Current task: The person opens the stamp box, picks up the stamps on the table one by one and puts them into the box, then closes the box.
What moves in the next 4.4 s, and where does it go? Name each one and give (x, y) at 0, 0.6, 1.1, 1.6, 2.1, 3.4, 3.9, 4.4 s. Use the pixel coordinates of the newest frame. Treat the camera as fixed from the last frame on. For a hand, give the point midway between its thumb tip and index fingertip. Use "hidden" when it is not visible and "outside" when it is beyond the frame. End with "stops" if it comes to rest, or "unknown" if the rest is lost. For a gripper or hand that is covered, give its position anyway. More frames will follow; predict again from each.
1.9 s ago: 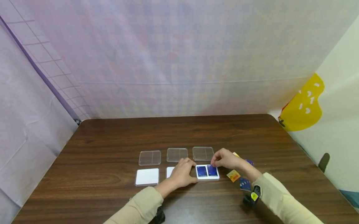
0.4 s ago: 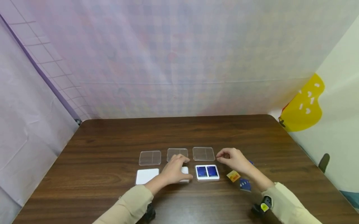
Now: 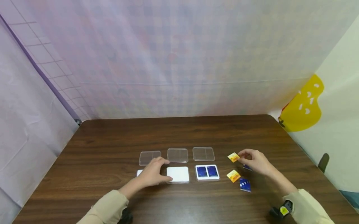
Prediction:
blue stamp with white figures: (247, 167) (248, 164) (248, 164) (250, 165) (252, 167) (224, 163) (204, 166) (183, 169)
right hand: (241, 156) (252, 164) (252, 164) (253, 165) (256, 162) (229, 156) (209, 158) (189, 162)

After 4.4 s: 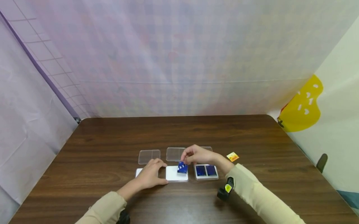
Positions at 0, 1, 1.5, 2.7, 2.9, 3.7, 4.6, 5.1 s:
blue stamp with white figures: (182, 168) (172, 173) stops
right hand: (188, 161) (177, 166) (177, 166) (237, 171) (242, 177) (246, 182) (247, 177) (244, 174)

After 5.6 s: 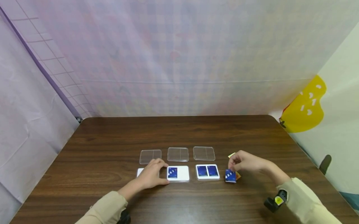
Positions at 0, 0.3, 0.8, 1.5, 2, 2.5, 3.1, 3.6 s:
blue stamp with white figures: (231, 176) (219, 172) (194, 171) (183, 172) stops
right hand: (234, 168) (222, 165) (200, 164) (189, 165) (188, 166) (188, 166) (196, 160) (230, 150)

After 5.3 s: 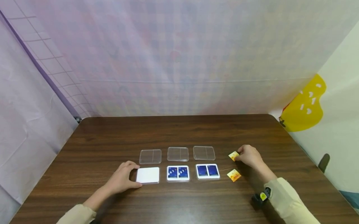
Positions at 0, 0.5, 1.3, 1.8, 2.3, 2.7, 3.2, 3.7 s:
yellow-orange stamp: (234, 156) (234, 156) (233, 156) (234, 157) (231, 157) (224, 154) (206, 155) (185, 159)
right hand: (241, 156) (240, 156) (240, 156) (241, 154) (237, 152) (230, 148) (212, 149) (192, 152)

